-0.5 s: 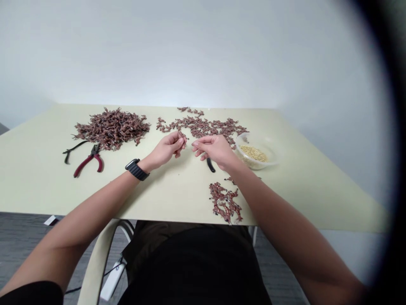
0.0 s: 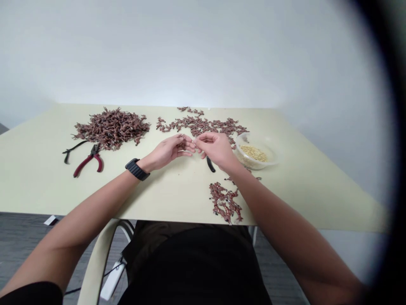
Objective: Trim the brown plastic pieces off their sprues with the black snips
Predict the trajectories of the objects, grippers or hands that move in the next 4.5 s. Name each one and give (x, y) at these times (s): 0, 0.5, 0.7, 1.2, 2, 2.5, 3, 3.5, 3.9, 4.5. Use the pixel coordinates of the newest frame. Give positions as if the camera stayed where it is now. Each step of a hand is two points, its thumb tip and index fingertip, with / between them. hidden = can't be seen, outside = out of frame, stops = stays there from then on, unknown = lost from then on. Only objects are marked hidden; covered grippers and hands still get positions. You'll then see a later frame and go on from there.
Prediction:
small brown plastic piece: (185, 143) (188, 148) (188, 146) (188, 142) (185, 140) (112, 104) hidden hidden hidden hidden
left hand: (185, 138)/(190, 142) (194, 146)/(194, 145) (195, 150)/(196, 145) (195, 145)/(193, 149) (190, 144)/(189, 148) (120, 106)/(116, 106) (161, 125)/(159, 123) (180, 134)/(179, 133) (184, 141)/(184, 143) (189, 146)/(185, 143)
right hand: (193, 141)/(195, 144) (191, 144)/(190, 146) (191, 144)/(191, 145) (192, 142)/(191, 146) (194, 142)/(193, 145) (194, 143)/(193, 146) (198, 138)/(197, 141) (201, 136)/(199, 138) (186, 146)/(188, 149) (190, 143)/(190, 145)

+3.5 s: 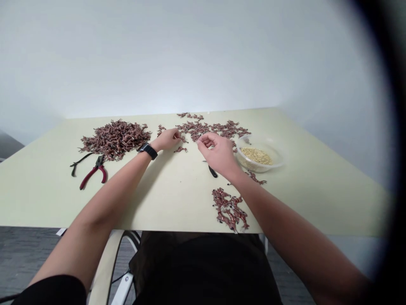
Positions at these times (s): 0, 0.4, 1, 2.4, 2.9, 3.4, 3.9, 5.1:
small brown plastic piece: (182, 140) (181, 154) (184, 151) (186, 155) (187, 154) (174, 149) (172, 150) (182, 152)
left hand: (180, 141)/(180, 139) (184, 148)/(184, 150) (189, 153)/(186, 150) (192, 157)/(192, 157) (192, 158)/(191, 159) (180, 147)/(180, 148) (181, 146)/(180, 149) (186, 147)/(188, 152)
right hand: (200, 142)/(199, 145) (186, 153)/(189, 156) (189, 150)/(190, 152) (189, 153)/(193, 151) (188, 154)/(191, 148) (184, 179)/(181, 180) (190, 181)/(183, 185) (194, 147)/(196, 152)

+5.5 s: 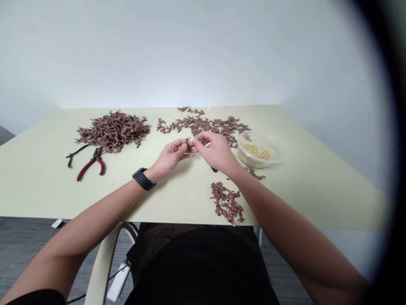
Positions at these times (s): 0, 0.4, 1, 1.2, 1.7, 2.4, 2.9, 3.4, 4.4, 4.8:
left hand: (189, 144)/(190, 148) (192, 147)/(197, 146) (191, 147)/(198, 146) (192, 147)/(199, 146) (194, 149)/(199, 146) (193, 150)/(200, 148) (194, 151)/(196, 144) (194, 150)/(199, 150) (194, 151)/(197, 146) (193, 148)/(196, 144)

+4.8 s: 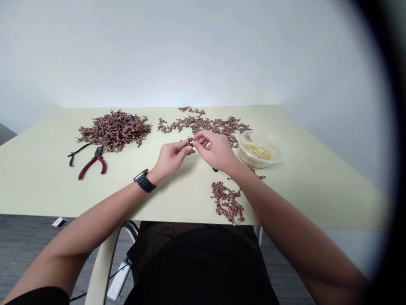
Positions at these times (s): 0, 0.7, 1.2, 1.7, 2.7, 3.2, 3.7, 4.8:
black snips: (215, 169) (215, 169) hidden hidden (213, 149) (200, 143) stops
left hand: (194, 148)/(197, 143) (193, 151)/(195, 140) (194, 151)/(196, 144) (193, 147)/(195, 138) (191, 145)/(190, 148) (192, 145)/(198, 146) (192, 144)/(198, 146) (183, 137)/(190, 142)
right hand: (196, 144)/(194, 143) (191, 145)/(195, 149) (193, 145)/(194, 148) (193, 144)/(194, 145) (213, 154)/(222, 157) (209, 132)/(209, 140) (195, 154)/(202, 143) (197, 147)/(200, 145)

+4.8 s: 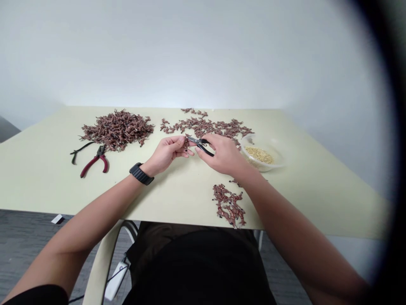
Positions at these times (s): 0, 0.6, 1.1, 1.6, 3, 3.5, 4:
black snips: (200, 144) (192, 144) (201, 143) stops
right hand: (199, 149)/(202, 146) (193, 146)/(200, 157) (200, 148)/(204, 148) (199, 150)/(204, 151) (200, 150)/(205, 150) (198, 144)/(202, 155) (199, 151)/(203, 148)

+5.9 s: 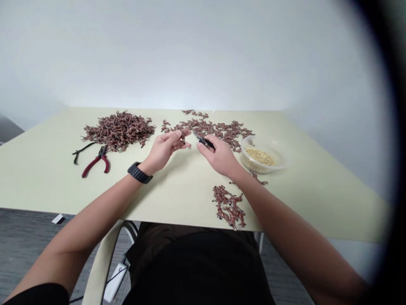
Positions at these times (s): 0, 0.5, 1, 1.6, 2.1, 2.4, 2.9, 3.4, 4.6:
black snips: (204, 141) (199, 145) (196, 149) (201, 145) (193, 144) (199, 142) (203, 146) stops
small brown plastic piece: (182, 138) (187, 144) (183, 142) (188, 143) (185, 139) (184, 140) (188, 143) stops
left hand: (182, 133)/(189, 133) (184, 138)/(193, 139) (185, 143)/(192, 131) (185, 139)/(194, 137) (188, 142)/(193, 141) stops
right hand: (197, 145)/(203, 150) (196, 149)/(202, 151) (194, 144)/(196, 158) (197, 150)/(202, 150) (195, 146)/(200, 156) (197, 145)/(204, 154) (199, 151)/(204, 151) (200, 151)/(206, 152) (199, 152)/(203, 152)

